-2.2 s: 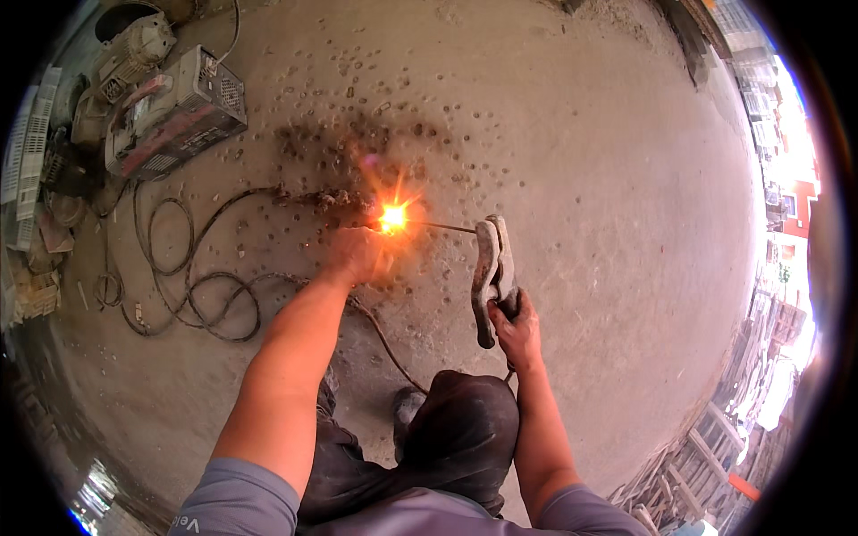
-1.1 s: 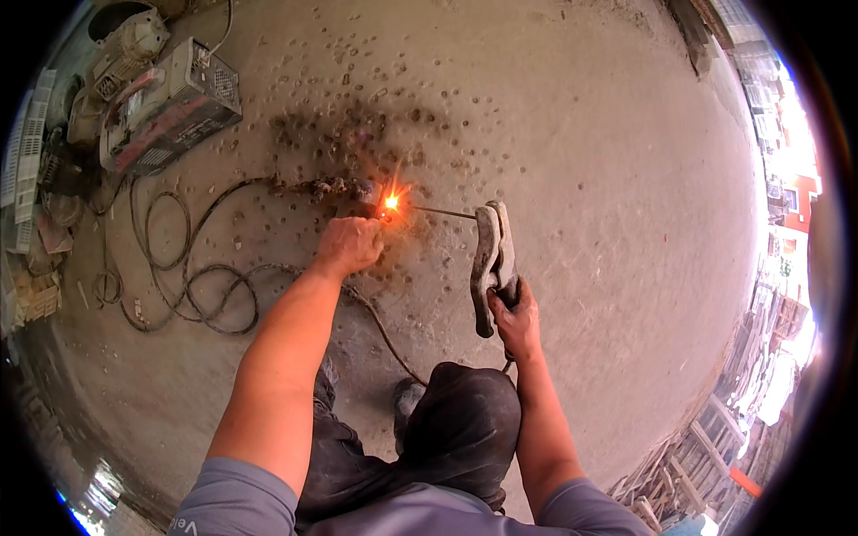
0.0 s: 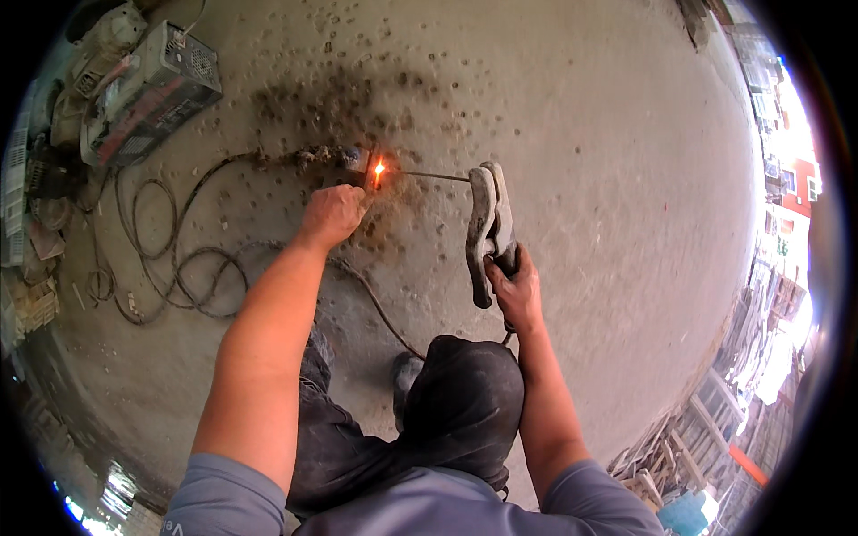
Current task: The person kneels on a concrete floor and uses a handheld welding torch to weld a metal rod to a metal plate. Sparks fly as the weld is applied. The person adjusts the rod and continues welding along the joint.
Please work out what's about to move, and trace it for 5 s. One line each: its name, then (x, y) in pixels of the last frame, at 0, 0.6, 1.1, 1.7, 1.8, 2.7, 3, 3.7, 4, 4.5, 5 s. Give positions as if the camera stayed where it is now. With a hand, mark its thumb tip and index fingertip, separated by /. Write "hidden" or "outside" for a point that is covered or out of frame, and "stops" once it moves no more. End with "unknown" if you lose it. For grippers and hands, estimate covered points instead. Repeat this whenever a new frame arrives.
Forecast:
welding electrode holder with rod: (492, 228) (492, 230) (491, 230) (494, 242) (496, 244) (490, 241) (489, 241) (485, 239) (470, 235) (454, 229) (482, 239)
left hand: (365, 203)/(357, 201) (365, 208)/(352, 204) (365, 206)/(352, 206) (361, 202)/(348, 198) (363, 202)/(350, 198) (368, 193)/(363, 159) (377, 193)/(373, 140) (386, 187)/(372, 134) (389, 190)/(379, 141) (369, 192)/(362, 137) (378, 187)/(369, 137)
right hand: (486, 259)/(501, 246) (485, 262)/(501, 247) (485, 262)/(500, 247) (487, 272)/(501, 251) (488, 272)/(501, 252) (483, 267)/(496, 249) (481, 267)/(495, 249) (477, 266)/(494, 248) (468, 265)/(488, 246) (455, 261)/(476, 242) (477, 262)/(491, 250)

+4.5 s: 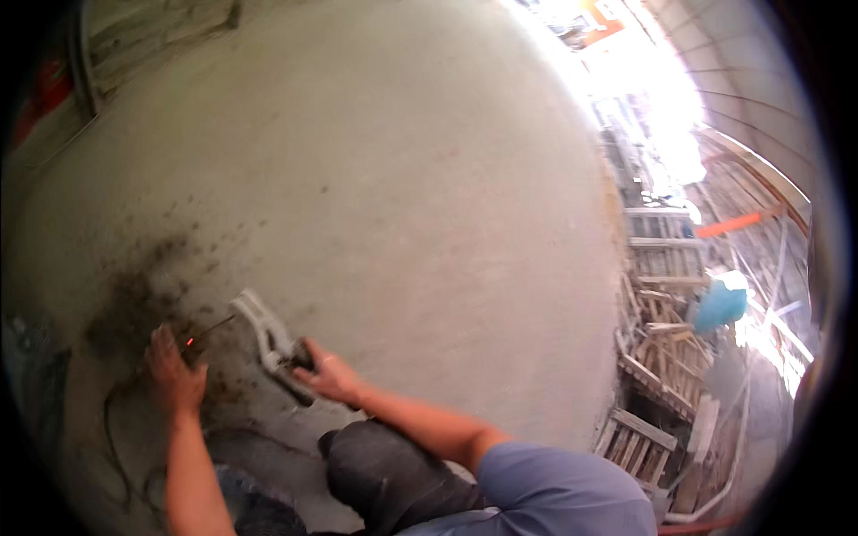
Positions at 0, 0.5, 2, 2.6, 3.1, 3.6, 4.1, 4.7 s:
welding electrode holder with rod: (272, 346) (297, 337) (298, 334) (295, 335) (294, 334) (292, 338) (287, 340) (286, 343)
left hand: (201, 360)/(164, 324) (202, 353)/(166, 322) (210, 347)/(172, 313) (223, 351)/(190, 310) (218, 345)/(181, 311) (213, 346)/(175, 312) (220, 351)/(186, 314) (223, 350)/(187, 313)
right hand: (291, 370)/(299, 339) (303, 361)/(313, 338) (307, 360)/(315, 332) (302, 360)/(311, 333) stops

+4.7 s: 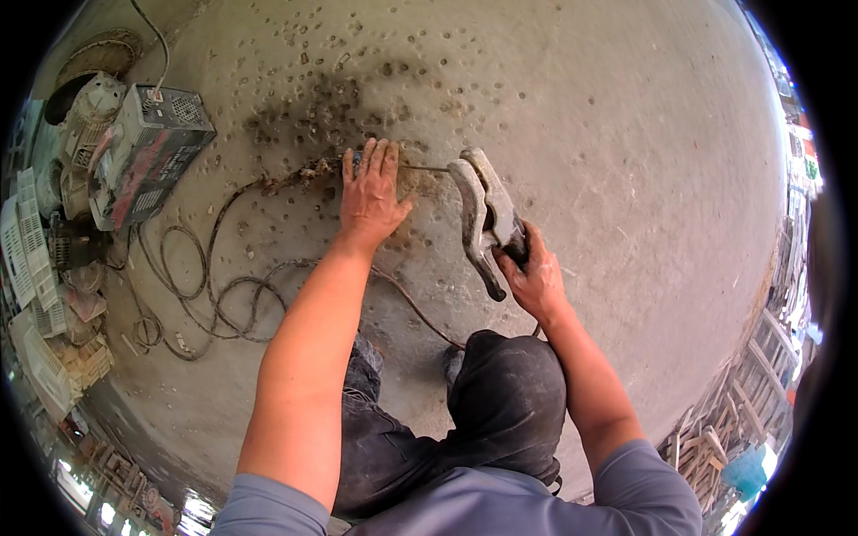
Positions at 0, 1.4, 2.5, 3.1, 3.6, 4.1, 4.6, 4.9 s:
left hand: (410, 195)/(391, 143) (410, 195)/(390, 142) (394, 192)/(371, 137) (408, 192)/(387, 141) (411, 196)/(391, 143) (414, 196)/(394, 140) (409, 192)/(386, 139) (396, 184)/(365, 132)

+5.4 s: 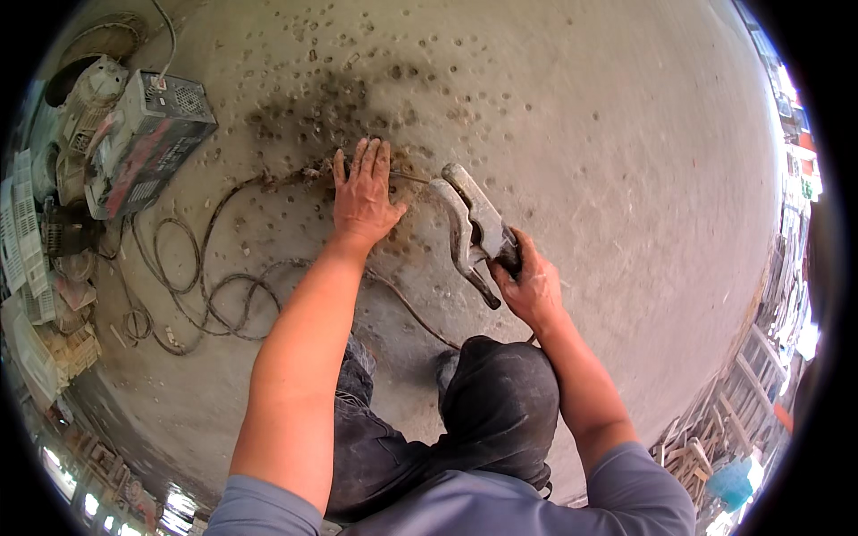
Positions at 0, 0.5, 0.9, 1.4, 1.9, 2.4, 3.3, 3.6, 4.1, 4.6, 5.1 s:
welding electrode holder with rod: (480, 229) (484, 229) (489, 228) (486, 230) (486, 229) (486, 228) (484, 229) (488, 230) (488, 228) (482, 225) (502, 229)

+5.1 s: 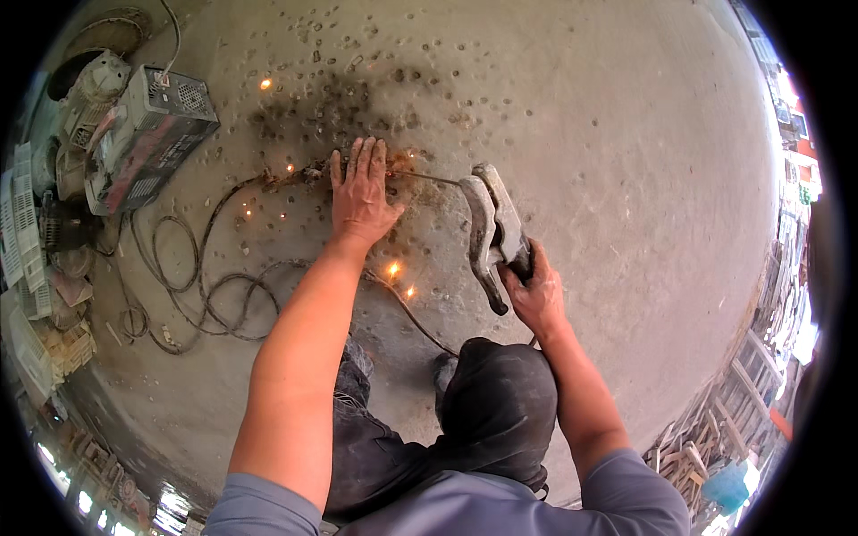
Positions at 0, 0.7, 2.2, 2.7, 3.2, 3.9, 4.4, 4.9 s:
left hand: (405, 195)/(378, 141) (414, 203)/(395, 147) (398, 198)/(370, 143) (409, 204)/(387, 145) (415, 204)/(394, 145) (427, 201)/(397, 153) (407, 203)/(383, 145) (407, 198)/(380, 142)

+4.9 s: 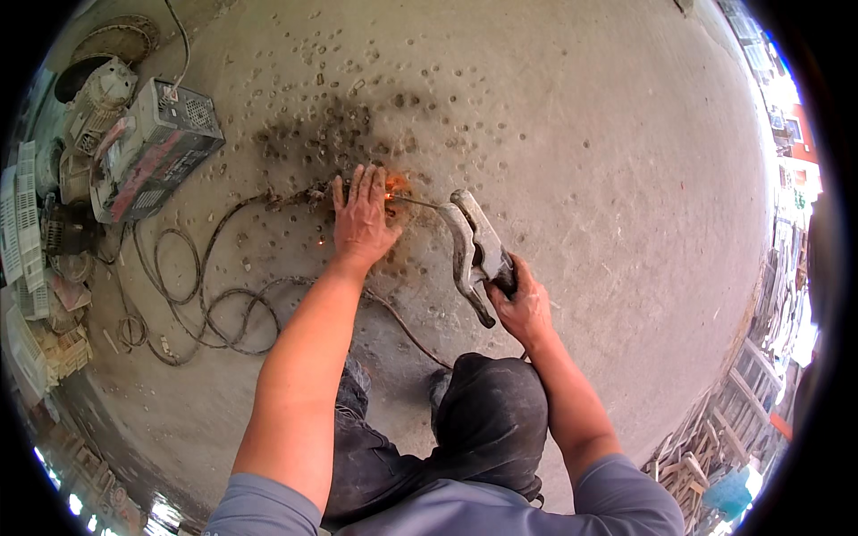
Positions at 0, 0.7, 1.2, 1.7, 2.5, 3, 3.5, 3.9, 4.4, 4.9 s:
left hand: (403, 219)/(378, 166) (412, 228)/(394, 175) (409, 224)/(389, 174) (398, 217)/(374, 167) (413, 231)/(398, 175) (416, 225)/(402, 178) (413, 226)/(391, 174) (408, 221)/(383, 170) (412, 230)/(394, 174) (404, 220)/(395, 183)

